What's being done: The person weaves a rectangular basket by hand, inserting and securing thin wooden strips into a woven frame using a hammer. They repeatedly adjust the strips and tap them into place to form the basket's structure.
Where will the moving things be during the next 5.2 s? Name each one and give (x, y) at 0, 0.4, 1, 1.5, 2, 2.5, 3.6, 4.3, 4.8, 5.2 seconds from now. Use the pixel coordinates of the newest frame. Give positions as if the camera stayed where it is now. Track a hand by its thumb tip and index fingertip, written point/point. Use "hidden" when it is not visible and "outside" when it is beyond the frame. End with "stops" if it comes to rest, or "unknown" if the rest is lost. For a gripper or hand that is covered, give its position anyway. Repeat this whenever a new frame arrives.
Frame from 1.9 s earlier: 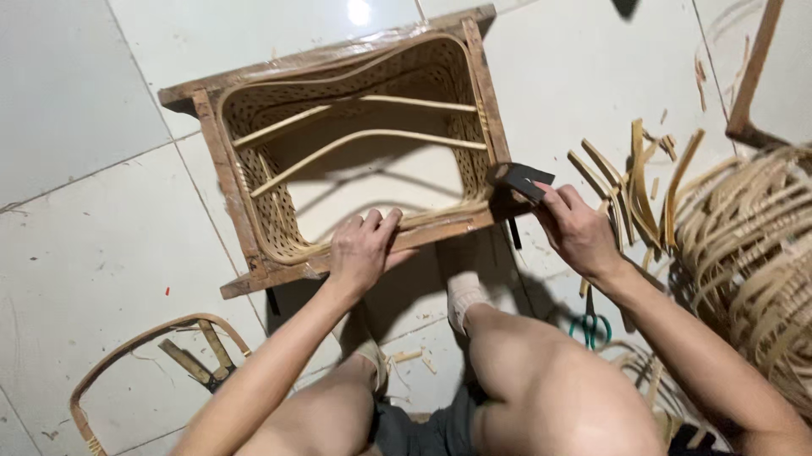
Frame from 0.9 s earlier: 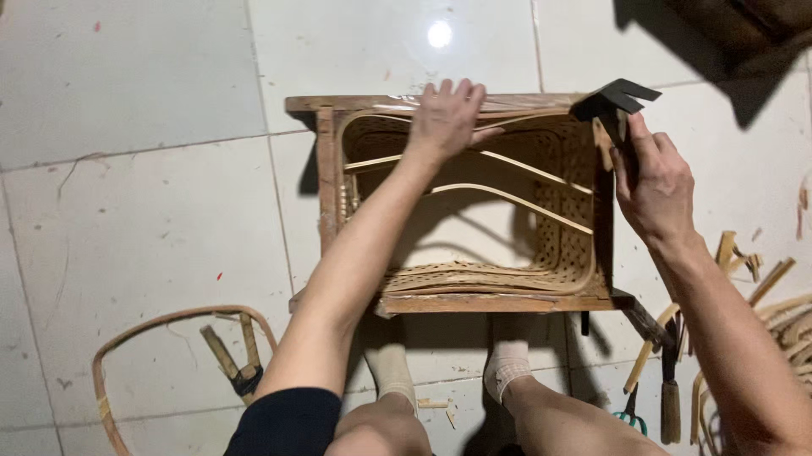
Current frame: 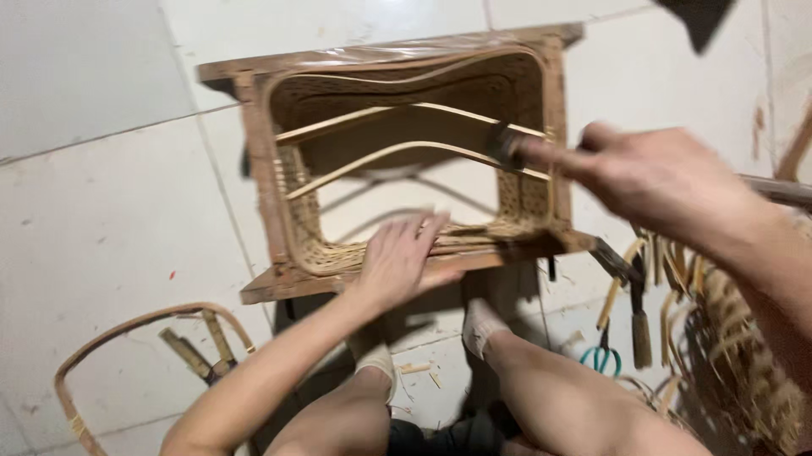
claw hammer: (634, 171) (716, 260) (691, 132) (628, 200) (588, 187) stops
thin curved bamboo strip: (642, 227) (642, 227) (642, 227) (642, 227) (621, 220) (593, 181) (509, 159) (509, 169) (518, 166) (518, 166)
thin curved bamboo strip: (664, 226) (664, 226) (664, 226) (664, 226) (664, 226) (664, 226) (664, 226) (664, 226) (651, 208) (695, 89)
left hand: (452, 267)/(434, 208) (442, 287)/(429, 241) (429, 90)/(396, 45) (450, 272)/(434, 231) (448, 281)/(439, 238) (453, 281)/(441, 244) (433, 64)/(429, 51) (426, 75)/(418, 58) (421, 289)/(408, 247) (421, 281)/(414, 241)
right hand: (594, 175)/(533, 149) (585, 232)/(516, 205) (589, 99)/(535, 83) (585, 187)/(612, 158) (610, 191)/(623, 182) (617, 40)/(592, 81) (473, 66)/(474, 84) (473, 64)/(480, 69) (613, 173)/(645, 155) (698, 84)/(684, 82)

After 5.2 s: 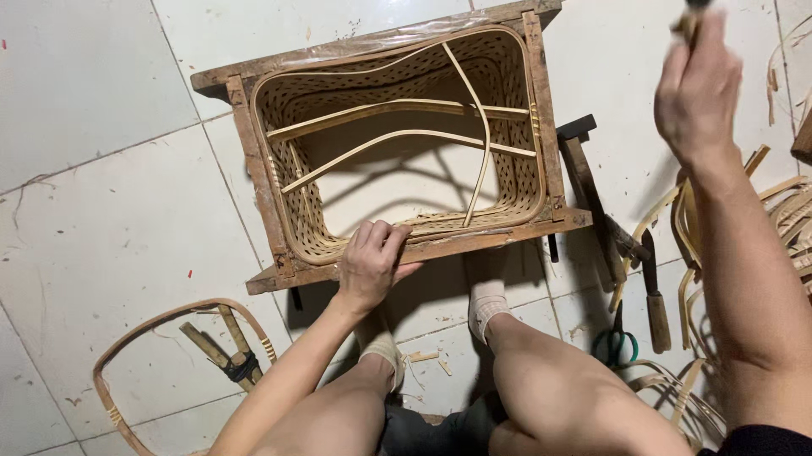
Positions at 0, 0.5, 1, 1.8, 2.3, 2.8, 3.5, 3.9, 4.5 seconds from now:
thin curved bamboo strip: (685, 44) (450, 140) (449, 134) (443, 139) (445, 134) (445, 136) (448, 136) (445, 137) (438, 140)
left hand: (417, 266)/(406, 226) (424, 265)/(407, 235) (390, 67)/(384, 37) (385, 43)/(388, 30) (360, 66)/(354, 41) (353, 69)/(351, 40) (346, 62)/(350, 42) (401, 38)/(414, 38) (345, 75)/(340, 43)
right hand: (693, 40)/(679, 40) (444, 38)/(438, 41) (426, 48)/(433, 46) (401, 55)/(414, 60) (401, 50)/(413, 61) (403, 54)/(413, 63) (411, 58)/(422, 62) (404, 60)/(417, 58) (371, 56)/(390, 18)

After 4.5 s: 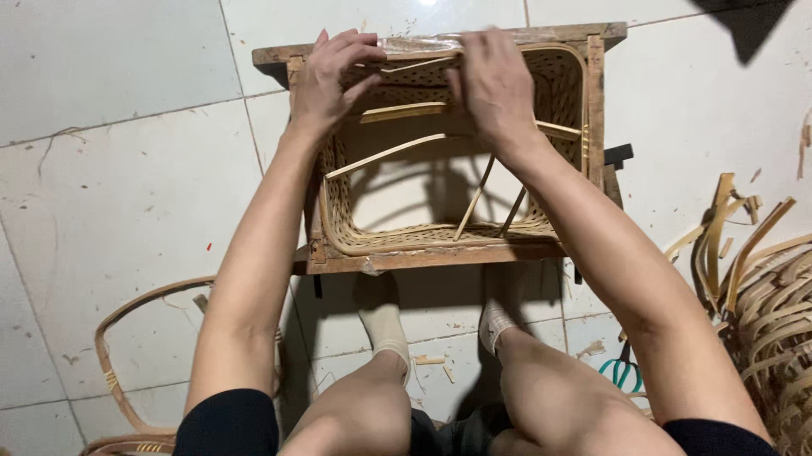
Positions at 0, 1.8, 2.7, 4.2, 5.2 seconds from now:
thin curved bamboo strip: hidden hidden (725, 196) (449, 172) (445, 170)
thin curved bamboo strip: hidden hidden hidden (702, 235) (715, 220)
left hand: (397, 74)/(398, 42) (387, 71)/(390, 43) (370, 92)/(360, 79) (379, 80)/(370, 61) (348, 90)/(348, 69)
right hand: (429, 59)/(454, 24) (378, 41)/outside (728, 144)/(728, 154) (395, 90)/(408, 110) (692, 196)/(721, 176)

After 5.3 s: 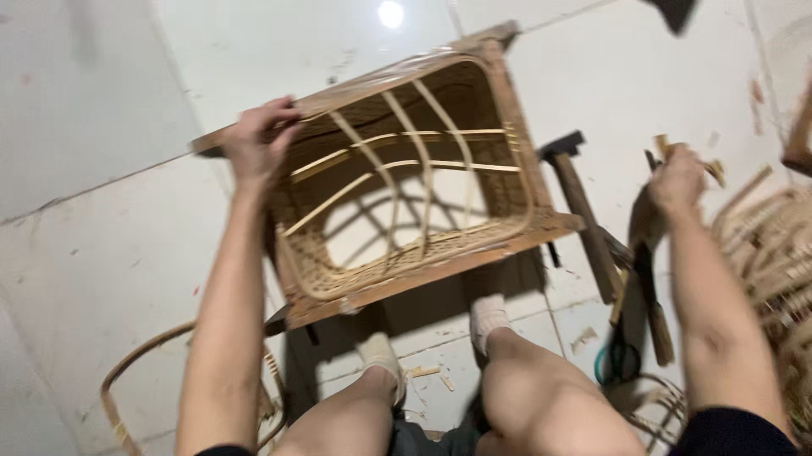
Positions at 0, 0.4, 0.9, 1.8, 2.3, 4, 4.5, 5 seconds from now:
claw hammer: (582, 213) (582, 213) (582, 213) (582, 213) (582, 213) (582, 213) (596, 165) (393, 98)
thin curved bamboo strip: (669, 177) (454, 121) (341, 199) (360, 188) stops
left hand: (299, 122)/(294, 105) (321, 118)/(313, 105) (323, 109)/(313, 98) (317, 103)/(309, 99) (323, 102)/(319, 95) (324, 132)/(328, 114) (314, 121)/(307, 113) (307, 108)/(309, 110)
right hand: (659, 154)/(668, 141) (482, 9)/(465, 12) (329, 95)/(330, 91) (334, 125)/(336, 117) (333, 127)/(333, 112) (609, 115)/(610, 93) (583, 144)/(591, 140) (434, 104)/(407, 60)

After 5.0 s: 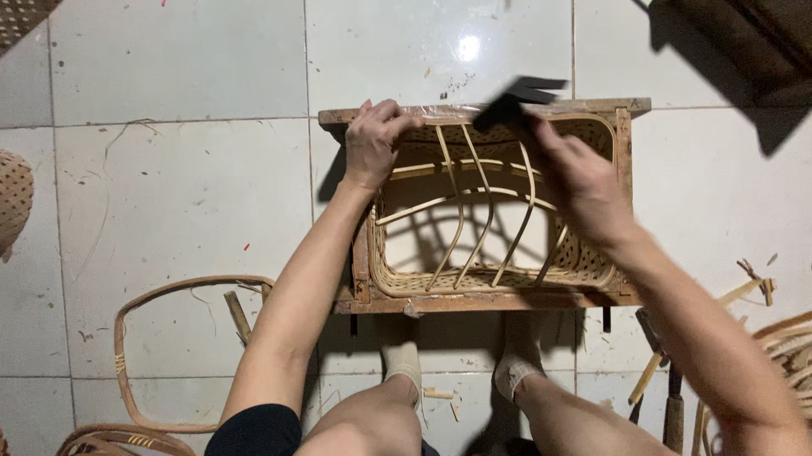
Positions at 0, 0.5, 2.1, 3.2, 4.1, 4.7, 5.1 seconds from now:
claw hammer: (548, 146) (491, 143) (663, 167) (639, 251) (639, 258) stops
thin curved bamboo strip: (459, 206) (459, 206) (459, 206) (459, 206) (462, 212) (529, 229) (525, 244)
left hand: (419, 119)/(419, 121) (408, 115)/(416, 124) (415, 138)/(416, 129) (538, 417)/(575, 424) (433, 124)/(427, 119) (431, 132)/(424, 121) (429, 131)/(422, 122)
right hand: (550, 155)/(546, 110) (496, 152)/(469, 110) (636, 170)/(658, 129) (630, 231)/(655, 222) (447, 141)/(450, 140) (539, 158)/(535, 155) (520, 163)/(509, 163)

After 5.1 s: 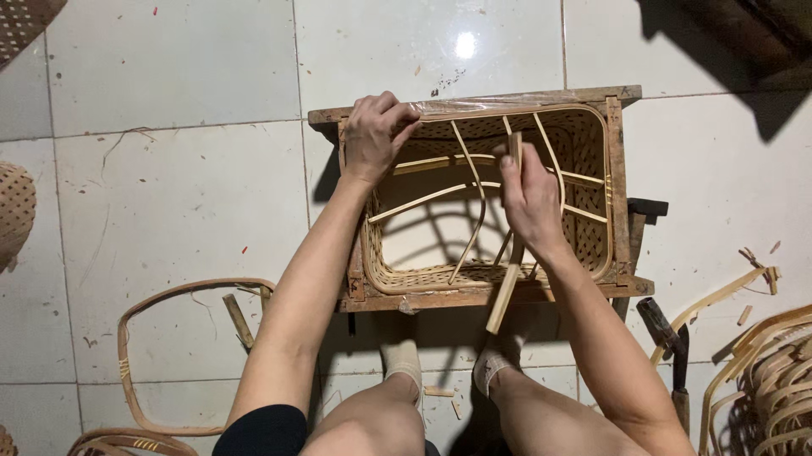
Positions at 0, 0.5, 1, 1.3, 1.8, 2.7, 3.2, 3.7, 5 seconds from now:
claw hammer: (633, 247) (633, 247) (633, 247) (633, 247) (633, 247) (684, 240) (444, 107) (442, 138) (536, 148)
thin curved bamboo strip: (519, 234) (455, 204) (453, 208) (459, 209) (454, 208) stops
left hand: (421, 125)/(413, 117) (424, 122)/(413, 115) (427, 116)/(416, 113) (429, 116)/(416, 114) (426, 119)/(418, 113) (369, 135)/(344, 139) (373, 136)/(356, 139) (371, 133)/(350, 134) (396, 110)/(433, 108)
right hand: (511, 154)/(501, 154) (449, 111)/(442, 111) (425, 130)/(431, 132) (429, 136)/(438, 138) (432, 144)/(435, 132) (665, 234)/(683, 225) (473, 151)/(445, 111) (466, 153)/(436, 118) (555, 182)/(542, 143)

